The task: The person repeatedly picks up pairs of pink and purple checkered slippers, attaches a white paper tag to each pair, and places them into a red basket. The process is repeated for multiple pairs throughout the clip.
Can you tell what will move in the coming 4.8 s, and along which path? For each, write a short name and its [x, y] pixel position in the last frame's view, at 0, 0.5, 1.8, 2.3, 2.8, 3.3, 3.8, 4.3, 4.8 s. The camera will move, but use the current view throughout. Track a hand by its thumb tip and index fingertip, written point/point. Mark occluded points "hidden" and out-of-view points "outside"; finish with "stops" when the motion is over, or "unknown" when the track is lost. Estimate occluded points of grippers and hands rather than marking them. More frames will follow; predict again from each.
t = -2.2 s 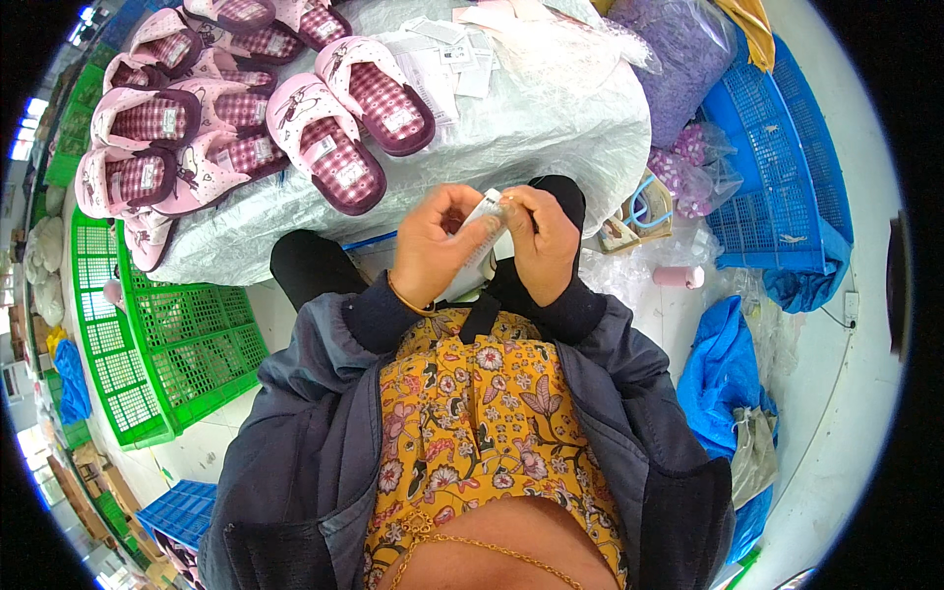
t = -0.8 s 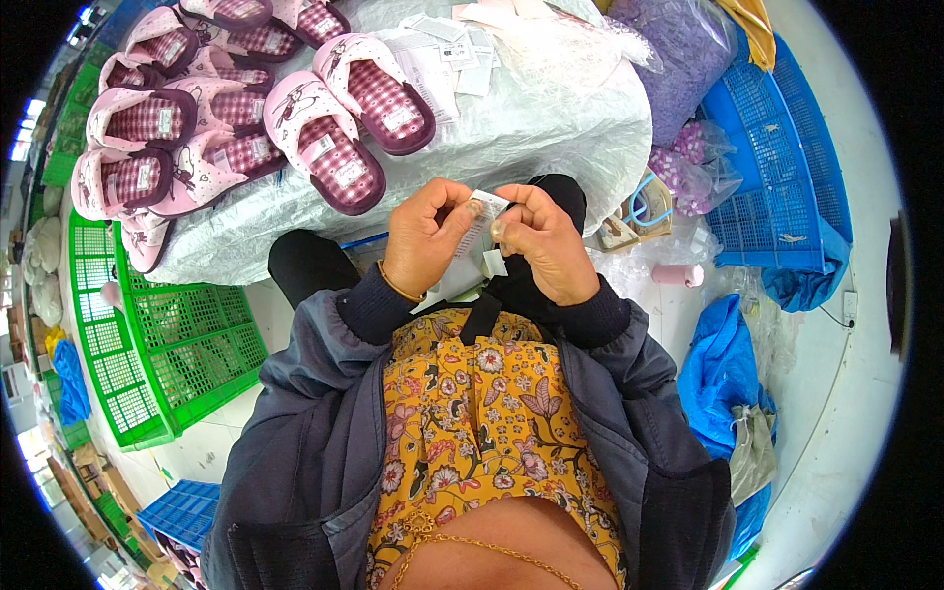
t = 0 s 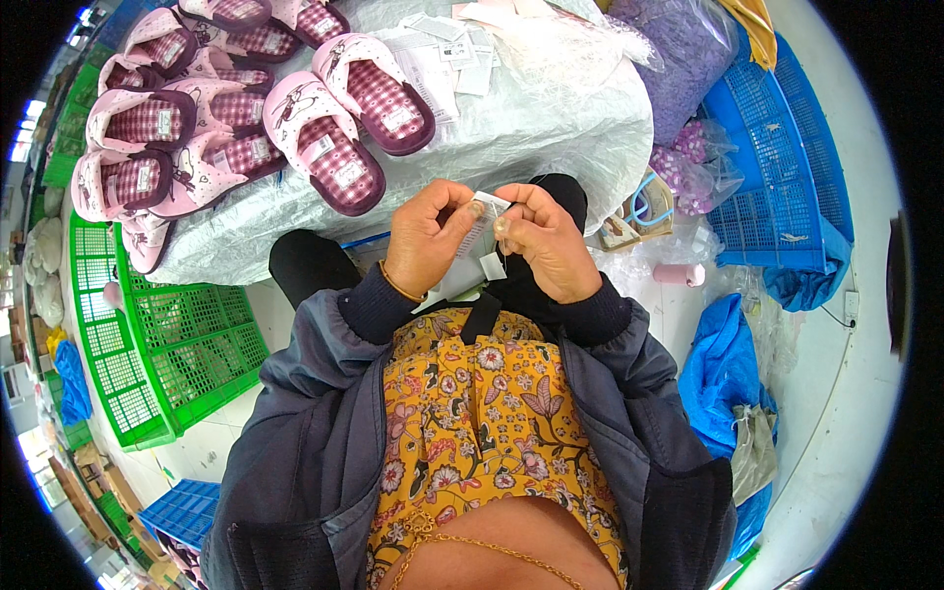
white paper tag with QR code: [485, 217] [485, 236] [515, 194] [513, 199] [509, 201] [503, 205] [500, 190] [477, 251] [483, 256]
plain white paper tag: hidden hidden [438, 39] [434, 38] [437, 30] [434, 21] [446, 76] [464, 166] [466, 175]
left hand: [476, 209]/[471, 208] [481, 222]/[479, 222] [414, 43]/[425, 27] [410, 39]/[411, 28] [419, 33]/[410, 28] [413, 10]/[410, 9] [470, 147]/[470, 135] [432, 164]/[436, 162] [450, 186]/[447, 183]
right hand: [505, 223]/[498, 200] [492, 237]/[493, 226] [516, 207]/[515, 201] [516, 210]/[515, 203] [511, 213]/[514, 207] [506, 215]/[507, 209] [504, 175]/[507, 166] [491, 179]/[498, 167] [469, 195]/[480, 160]

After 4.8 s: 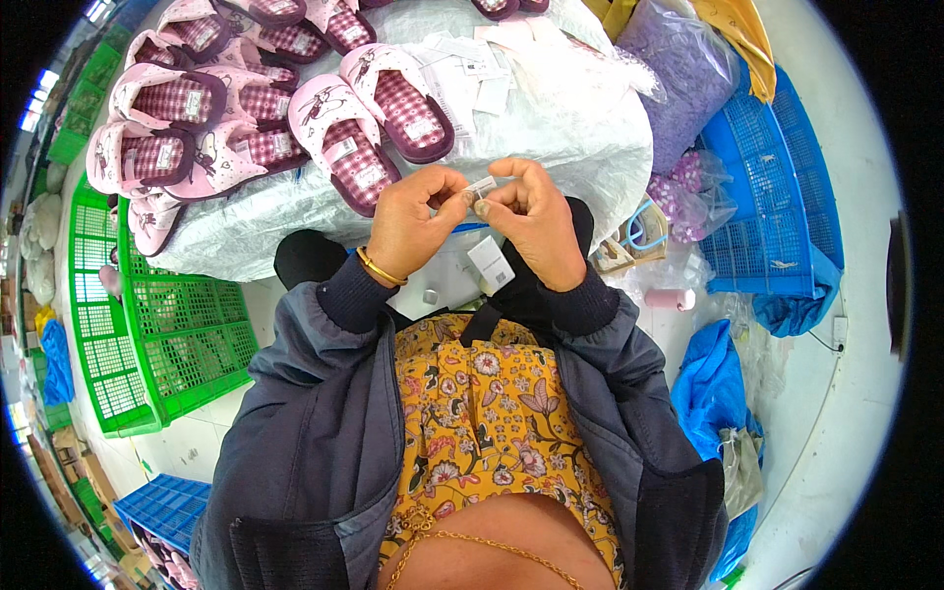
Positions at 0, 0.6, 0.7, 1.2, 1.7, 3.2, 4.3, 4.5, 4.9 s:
white paper tag with QR code: [491, 264] [499, 270] [496, 260] [496, 241] [502, 223] [521, 215] [493, 248] [467, 265] [438, 262]
plain white paper tag: [481, 187] [487, 244] [490, 252] [489, 236] [495, 218] [505, 196] hidden hidden hidden
small white printed tag: [475, 63] [475, 63] [475, 63] [475, 63] [471, 67] [502, 129] [481, 211] [465, 236] [443, 238]
left hand: [465, 197]/[463, 194] [467, 218]/[468, 218] [466, 217]/[463, 217] [488, 202]/[485, 200] [463, 79]/[451, 65] [484, 126]/[482, 122] [481, 197]/[478, 200] [470, 203]/[466, 197] [448, 208]/[445, 194]
right hand: [483, 206]/[494, 174] [474, 230]/[481, 215] [476, 235]/[481, 217] [493, 212]/[495, 201] [507, 204]/[507, 198] [514, 157]/[514, 139] [488, 211]/[490, 201] [493, 218]/[495, 204] [466, 218]/[466, 212]

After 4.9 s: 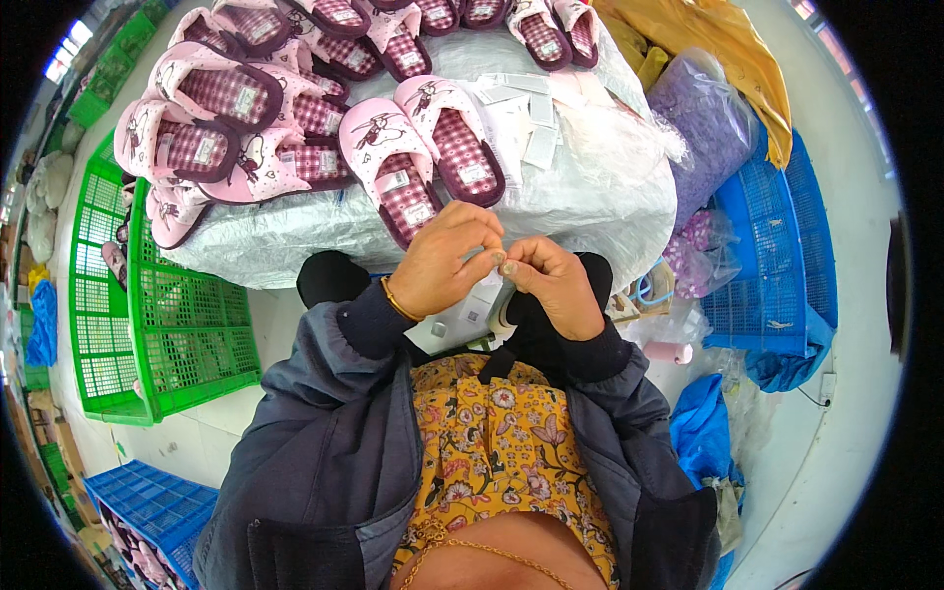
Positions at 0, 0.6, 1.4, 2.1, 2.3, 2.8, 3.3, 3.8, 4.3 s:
white paper tag with QR code: [476, 307] [435, 269] [425, 260] [431, 258] [451, 254] [435, 265] stops
left hand: [494, 257]/[493, 244] [441, 133]/[440, 131] [431, 139]/[445, 137] [430, 133]/[437, 129] [435, 126]/[443, 119] [403, 159]/[407, 152] [408, 172]/[414, 162] [408, 165]/[417, 157] [408, 139]/[404, 135]
right hand: [508, 268]/[507, 262] [452, 158]/[462, 145] [449, 160]/[461, 147] [444, 153]/[457, 139] [442, 149]/[453, 139] [446, 146]/[445, 137] [436, 183]/[433, 163] [436, 169]/[436, 155] [456, 242]/[470, 220]

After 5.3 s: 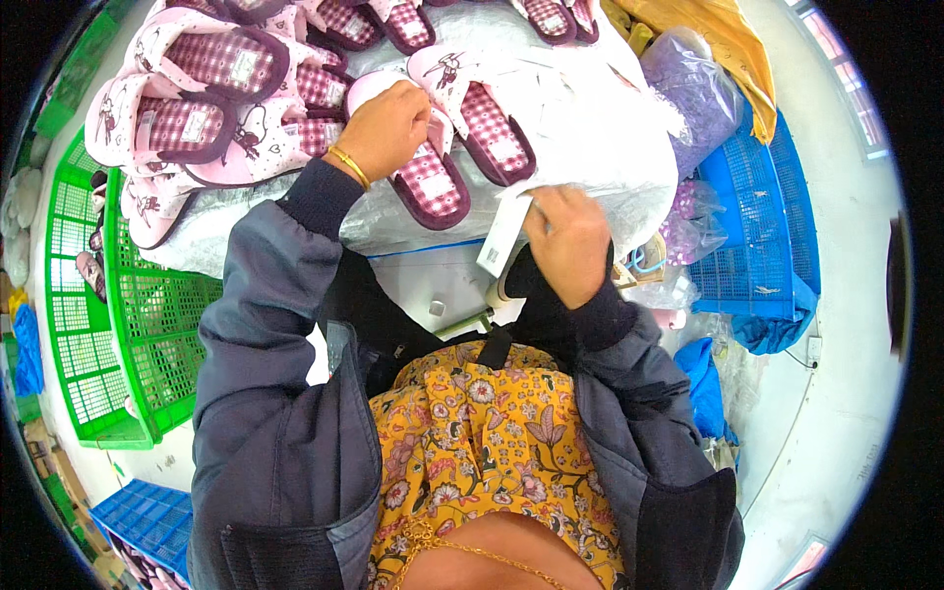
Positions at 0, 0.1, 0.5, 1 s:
white paper tag with QR code: [503, 235] [522, 198] [474, 201] [491, 218]
plain white paper tag: [527, 184] [544, 145] hidden hidden
left hand: [424, 120]/[420, 115] [427, 123]/[426, 115] [450, 136]/[447, 126] [450, 141]/[444, 134]
right hand: [533, 206]/[535, 199] [549, 168]/[554, 164] [488, 150]/[490, 146] [483, 179]/[484, 167]

